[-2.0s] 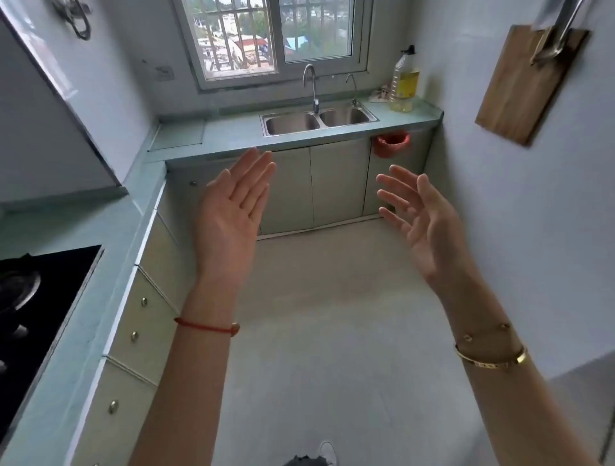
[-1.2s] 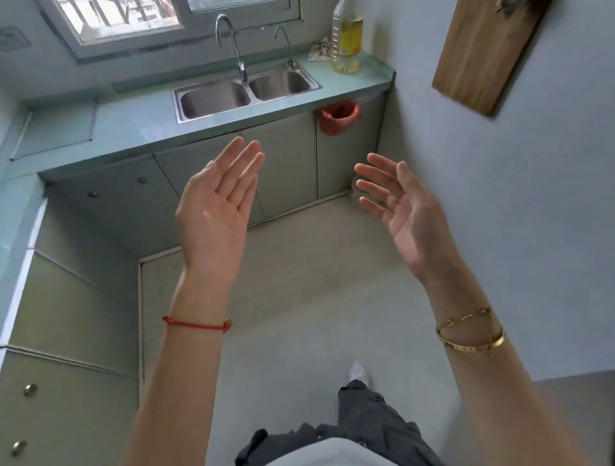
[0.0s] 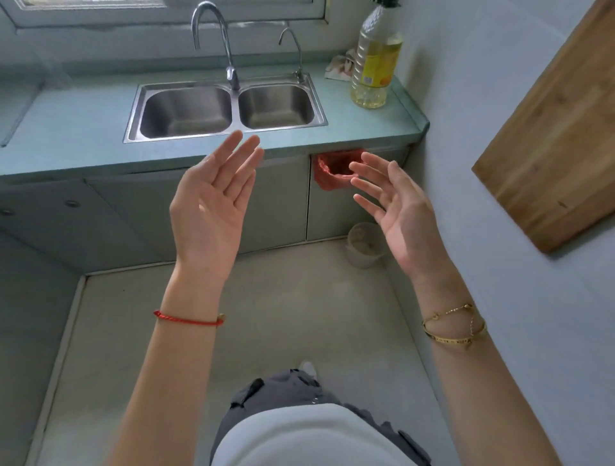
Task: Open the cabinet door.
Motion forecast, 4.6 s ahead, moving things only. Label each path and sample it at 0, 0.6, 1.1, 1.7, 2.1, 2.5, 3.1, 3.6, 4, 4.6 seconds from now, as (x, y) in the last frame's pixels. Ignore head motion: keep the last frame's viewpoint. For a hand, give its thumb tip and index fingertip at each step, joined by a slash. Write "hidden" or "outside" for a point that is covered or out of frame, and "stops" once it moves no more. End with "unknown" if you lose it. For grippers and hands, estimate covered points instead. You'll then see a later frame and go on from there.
left hand: (214, 162)/(243, 138) (200, 101)/(209, 90) (209, 98)/(196, 88) (249, 176)/(219, 167) (265, 229)/(231, 217) (221, 266)/(187, 250) outside outside outside outside
right hand: (390, 166)/(363, 157) (322, 85)/(300, 90) (271, 56)/(252, 69) (249, 108)/(234, 126) (255, 141)/(241, 158) (226, 160)/(212, 179) (51, 163)/(34, 182) outside outside outside

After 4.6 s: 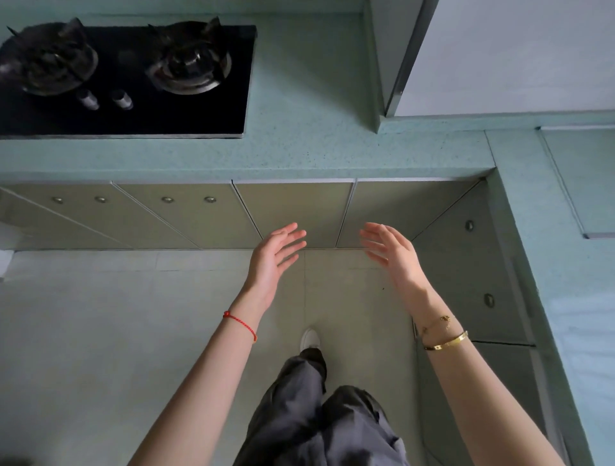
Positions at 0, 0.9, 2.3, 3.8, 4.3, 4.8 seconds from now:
olive cabinet door with silver trim: (296, 213) (296, 213) (293, 236) (255, 282) (245, 280) (244, 270)
left hand: (285, 233)/(298, 225) (324, 205)/(323, 192) (326, 222)/(321, 211) (233, 305)/(225, 302) (208, 305)/(199, 306) (245, 289)/(240, 286)
right hand: (378, 228)/(362, 227) (356, 207)/(348, 204) (358, 223)/(356, 210) (227, 305)/(224, 295) (197, 304)/(198, 292) (249, 266)/(244, 257)

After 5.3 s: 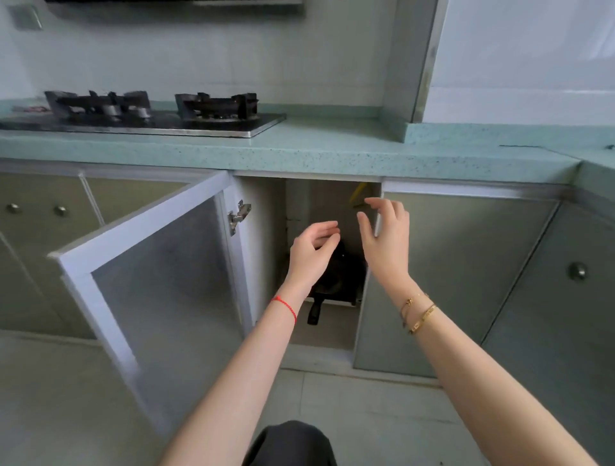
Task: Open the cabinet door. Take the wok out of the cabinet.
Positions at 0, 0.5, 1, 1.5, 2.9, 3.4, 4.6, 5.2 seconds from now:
grey-green cabinet door with silver trim: (447, 283) (447, 283) (439, 292) (476, 341) (584, 371) outside stops
left hand: (337, 237)/(338, 224) (387, 214)/(374, 195) (382, 220)/(385, 219) (454, 276)/(459, 276) outside (586, 317)/(584, 301) (306, 291)/(305, 290) (316, 300)/(317, 307)
right hand: (362, 215)/(366, 204) (398, 204)/(403, 187) (402, 208)/(407, 192) (471, 247)/(500, 237) outside outside (325, 299)/(328, 307) (310, 301)/(310, 310)

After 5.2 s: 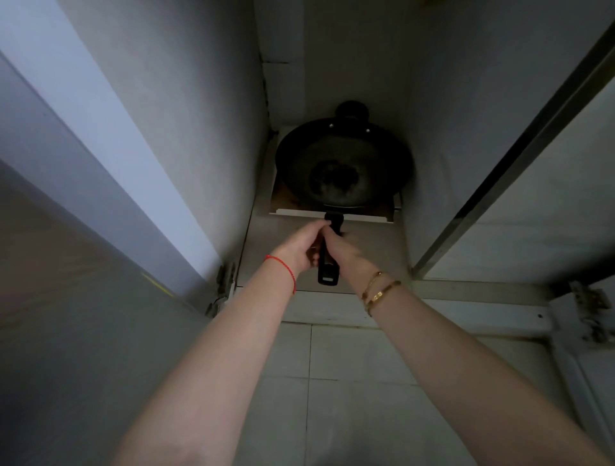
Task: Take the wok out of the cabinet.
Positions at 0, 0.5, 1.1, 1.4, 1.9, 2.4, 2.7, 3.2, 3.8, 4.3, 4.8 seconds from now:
black wok with long handle: (343, 165) (343, 165) (349, 221) (386, 328) hidden hidden hidden hidden hidden hidden hidden
left hand: (332, 225)/(334, 237) (338, 229)/(337, 241) (364, 365)/(375, 369) outside unknown
right hand: (320, 225)/(320, 239) (327, 231)/(322, 241) (348, 381)/(351, 402) outside unknown

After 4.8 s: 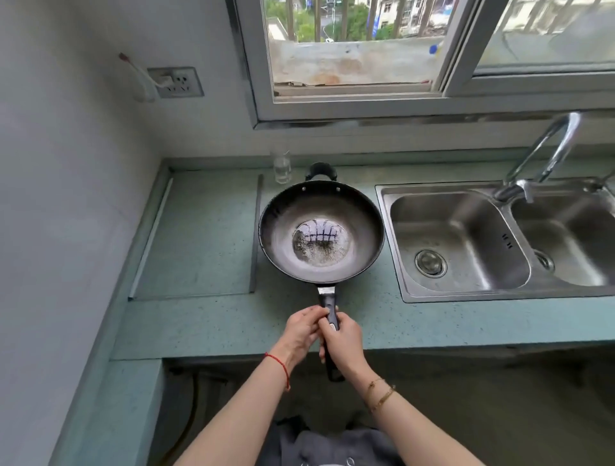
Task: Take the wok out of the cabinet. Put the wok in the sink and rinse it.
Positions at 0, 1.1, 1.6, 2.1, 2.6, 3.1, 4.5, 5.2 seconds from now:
black wok with long handle: (321, 232) (324, 236) (325, 239) (325, 239) (324, 236) (347, 222) (485, 228) (481, 230)
left hand: (327, 313)/(330, 312) (330, 316)/(334, 315) (294, 318)/(304, 319) (300, 325)/(307, 323) (333, 314)/(334, 315) (350, 306)/(351, 303) (501, 299)/(508, 298) (499, 302)/(484, 302)
right hand: (321, 318)/(323, 328) (323, 330)/(319, 328) (365, 317)/(353, 323) (347, 315)/(336, 324) (326, 310)/(331, 318) (347, 299)/(351, 309) (501, 298)/(501, 304) (499, 304)/(507, 309)

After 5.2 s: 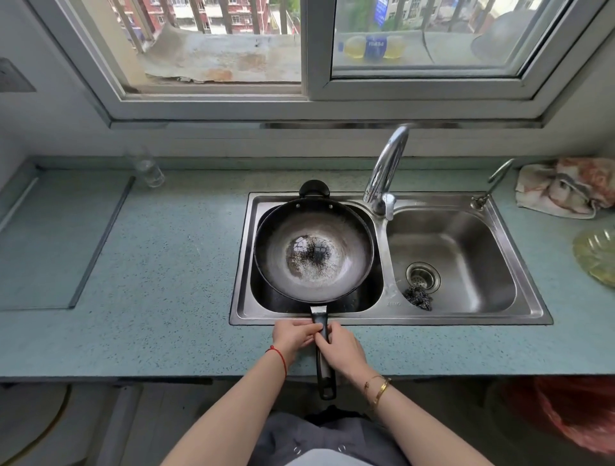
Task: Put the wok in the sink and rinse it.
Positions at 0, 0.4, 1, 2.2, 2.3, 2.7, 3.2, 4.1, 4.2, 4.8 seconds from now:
black wok with long handle: (314, 250) (315, 251) (318, 249) (318, 247) (318, 247) (317, 248) (316, 248) (312, 249) (312, 249) (292, 232)
left hand: (323, 329)/(316, 327) (326, 328)/(314, 328) (325, 329)/(313, 329) (326, 329)/(313, 330) (326, 328)/(313, 330) (325, 328)/(313, 329) (326, 329)/(315, 331) (323, 328)/(321, 332) (326, 325)/(329, 328) (329, 321)/(338, 319)
right hand: (316, 331)/(327, 337) (334, 307)/(342, 321) (399, 216)/(395, 221) (400, 206)/(387, 217) (402, 205)/(390, 216) (393, 208)/(384, 217) (384, 237)/(386, 244) (314, 337)/(318, 350) (317, 337)/(319, 347) (319, 338)/(326, 334)

